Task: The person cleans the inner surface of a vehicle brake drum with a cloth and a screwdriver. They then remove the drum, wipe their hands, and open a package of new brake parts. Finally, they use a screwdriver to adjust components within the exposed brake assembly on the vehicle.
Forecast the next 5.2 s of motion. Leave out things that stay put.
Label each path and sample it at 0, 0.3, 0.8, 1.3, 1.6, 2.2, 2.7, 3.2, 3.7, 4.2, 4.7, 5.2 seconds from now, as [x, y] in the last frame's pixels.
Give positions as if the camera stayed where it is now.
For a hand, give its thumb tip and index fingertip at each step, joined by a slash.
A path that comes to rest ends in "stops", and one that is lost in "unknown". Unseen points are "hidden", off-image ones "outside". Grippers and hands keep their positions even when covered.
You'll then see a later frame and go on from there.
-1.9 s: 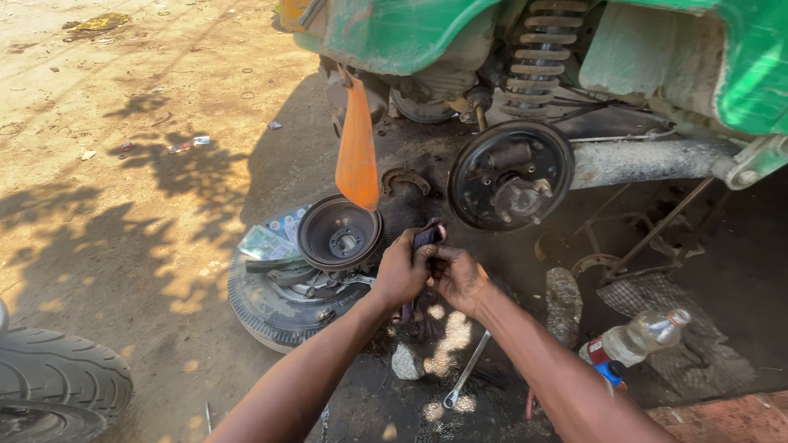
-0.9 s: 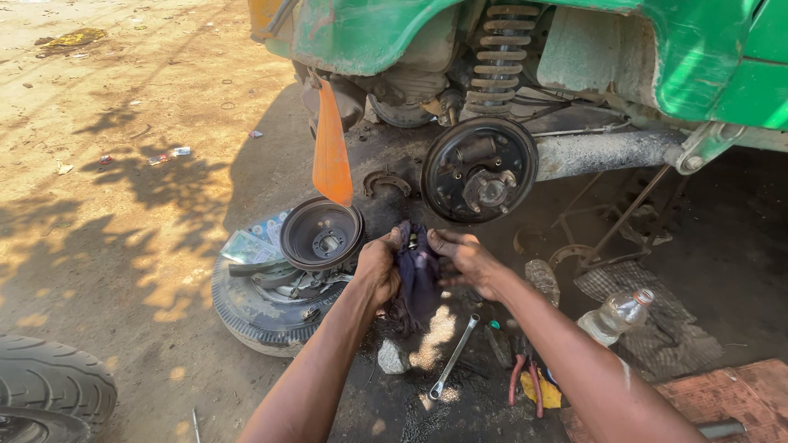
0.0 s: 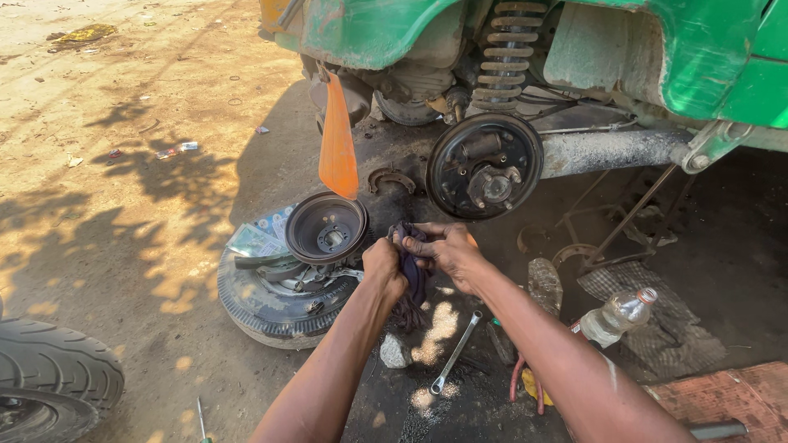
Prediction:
dark purple cloth: [411, 271] [413, 272] [424, 255] [418, 247] [409, 251] [418, 263] [418, 260] [408, 273] [408, 282] [398, 289] [407, 284] [407, 281]
small metal brake piston: hidden hidden [403, 249] [403, 250] [402, 251] [401, 251] [404, 241] [406, 230] [406, 224] [401, 229] [404, 225] [408, 222]
left hand: [397, 241]/[402, 234] [396, 233]/[405, 238] [396, 236]/[410, 234] [405, 232]/[416, 224] [390, 230]/[408, 213] [395, 217]/[410, 218] [382, 230]/[392, 224] [411, 242]/[414, 221] [411, 234]/[411, 215] [402, 233]/[405, 216] [412, 241]/[419, 222] [414, 230]/[415, 208]
right hand: [405, 244]/[405, 232] [404, 248]/[411, 240] [426, 223]/[419, 231] [397, 253]/[407, 223] [385, 255]/[391, 235] [398, 228]/[407, 221] [427, 205]/[428, 203] [423, 224]/[421, 216] [416, 225]/[413, 220] [408, 235]/[409, 223] [419, 232]/[414, 220] [418, 215]/[408, 212]

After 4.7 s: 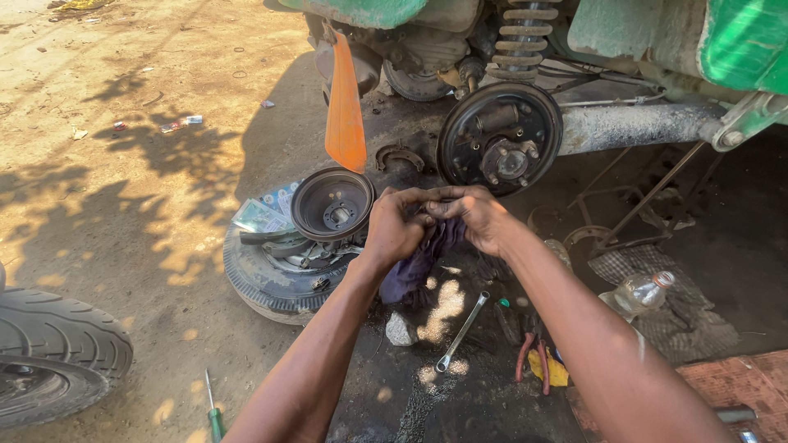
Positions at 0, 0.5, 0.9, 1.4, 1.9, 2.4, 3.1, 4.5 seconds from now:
dark purple cloth: [419, 261] [419, 259] [431, 254] [425, 262] [433, 247] [425, 255] [425, 261] [380, 257]
left hand: [424, 217]/[432, 197] [426, 206]/[428, 183] [432, 219]/[435, 196] [436, 218]/[438, 192] [429, 208]/[435, 185] [434, 207]/[437, 187] [414, 194]/[420, 178] [280, 262]/[255, 271]
right hand: [431, 207]/[426, 195] [432, 190]/[421, 186] [431, 205]/[426, 190] [435, 203]/[422, 183] [433, 200]/[422, 175] [436, 205]/[424, 187] [420, 203]/[415, 189] [356, 233]/[363, 229]

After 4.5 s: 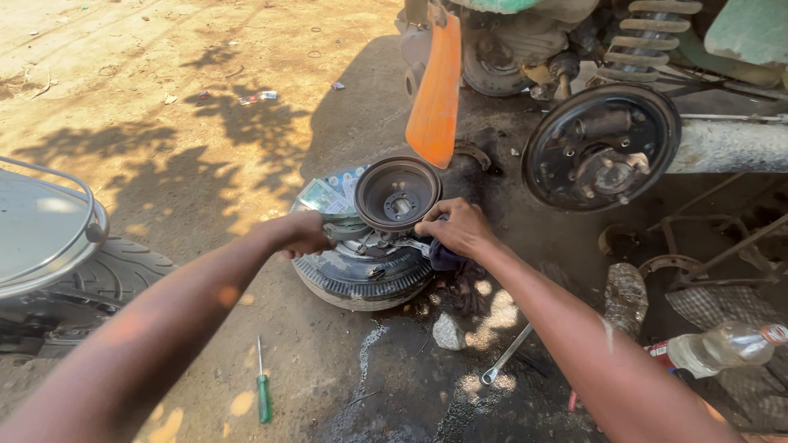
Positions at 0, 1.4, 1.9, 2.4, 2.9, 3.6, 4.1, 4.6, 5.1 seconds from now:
dark purple cloth: [446, 257] [383, 203] [406, 214] [436, 228] [477, 248] [582, 339] [622, 341] [635, 332] [647, 322]
green-handled screwdriver: [262, 379] [263, 273] [245, 229] [252, 218] [363, 230] [553, 289] [588, 278] [584, 283] [581, 282]
blue patterned parts packet: [343, 186] [343, 186] [341, 185] [331, 162] [428, 226] [542, 234] [501, 274] [516, 290] [518, 291]
left hand: [341, 246]/[315, 251] [270, 254]/[267, 267] [253, 202]/[258, 209] [275, 173]/[275, 190] [435, 198]/[411, 207] [496, 229]/[509, 237] [482, 233]/[469, 242] [520, 248]/[505, 244] [525, 250]/[511, 246]
right hand: [424, 228]/[430, 224] [352, 176]/[344, 155] [352, 178]/[351, 167] [350, 151]/[349, 145] [451, 207]/[457, 198] [533, 302]/[543, 281] [583, 292]/[576, 277] [568, 288]/[567, 275] [594, 306]/[553, 268]

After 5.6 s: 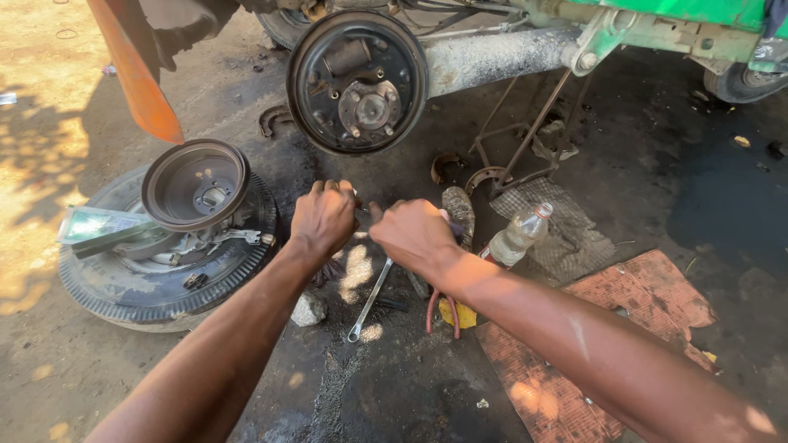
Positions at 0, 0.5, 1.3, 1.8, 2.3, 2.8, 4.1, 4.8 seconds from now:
dark purple cloth: [457, 231] [419, 226] [436, 258] hidden hidden hidden [415, 256] [402, 247]
green-handled screwdriver: hidden hidden [394, 213] [383, 216] [394, 212] [421, 190] [370, 216] [386, 188]
blue patterned parts packet: hidden hidden [363, 186] [347, 203] [357, 209] [358, 221] [373, 221] [351, 208]
left hand: [352, 219]/[341, 200] [356, 209]/[351, 202] [355, 213]/[352, 212] [369, 219]/[361, 236] [381, 226]/[374, 241] [350, 219]/[350, 234] [354, 210]/[349, 219] [337, 223]/[341, 228]
right hand: [393, 225]/[386, 214] [366, 234]/[365, 232] [403, 226]/[408, 220] [387, 220]/[402, 223] [396, 215]/[411, 213] [407, 210]/[425, 192] [367, 240]/[370, 224] [369, 204]/[372, 189]

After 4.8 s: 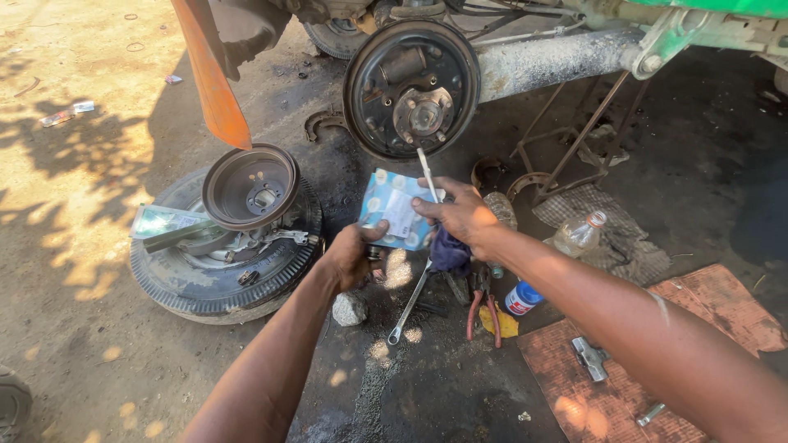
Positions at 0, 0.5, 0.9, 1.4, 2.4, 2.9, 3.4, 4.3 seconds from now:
dark purple cloth: [448, 251] [467, 248] hidden hidden [366, 258] [359, 297] [366, 287] [312, 288]
green-handled screwdriver: [433, 191] [459, 199] [384, 208] [369, 206] [362, 190] [347, 202] [348, 200] [302, 223]
blue patterned parts packet: [398, 210] [405, 225] [425, 235] [416, 241] [402, 236] [381, 240] [386, 239] [396, 298]
left hand: [383, 224]/[386, 230] [376, 226]/[398, 226] [394, 235]/[420, 228] [398, 217]/[392, 231] [394, 211]/[366, 215] [372, 222]/[344, 224] [376, 220]/[349, 220] [331, 229]/[306, 253]
right hand: [417, 206]/[419, 192] [462, 207]/[447, 215] [425, 214]/[412, 221] [436, 204]/[413, 209] [421, 219]/[404, 221] [427, 211]/[417, 220] [424, 219]/[413, 225] [425, 264]/[435, 279]

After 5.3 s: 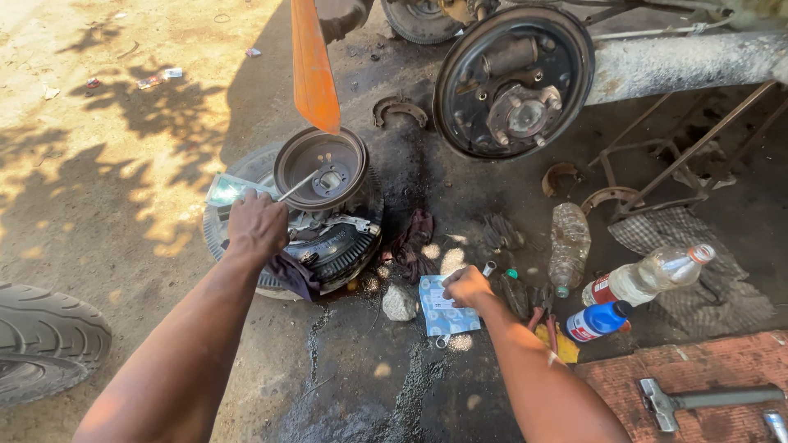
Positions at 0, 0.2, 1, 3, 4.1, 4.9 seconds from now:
dark purple cloth: [291, 272] [294, 275] [294, 280] [264, 250] stops
green-handled screwdriver: [286, 197] [288, 210] [290, 230] [286, 222] stops
left hand: [275, 233]/[274, 224] [277, 241]/[276, 239] [282, 261]/[284, 251] [346, 224]/[341, 226] [341, 219]/[328, 213] [342, 222]/[335, 218]
right hand: [444, 295]/[445, 286] [441, 297]/[445, 288] [450, 291]/[452, 285] [435, 241]/[433, 238] [452, 237]/[449, 237] [441, 252]/[441, 245]

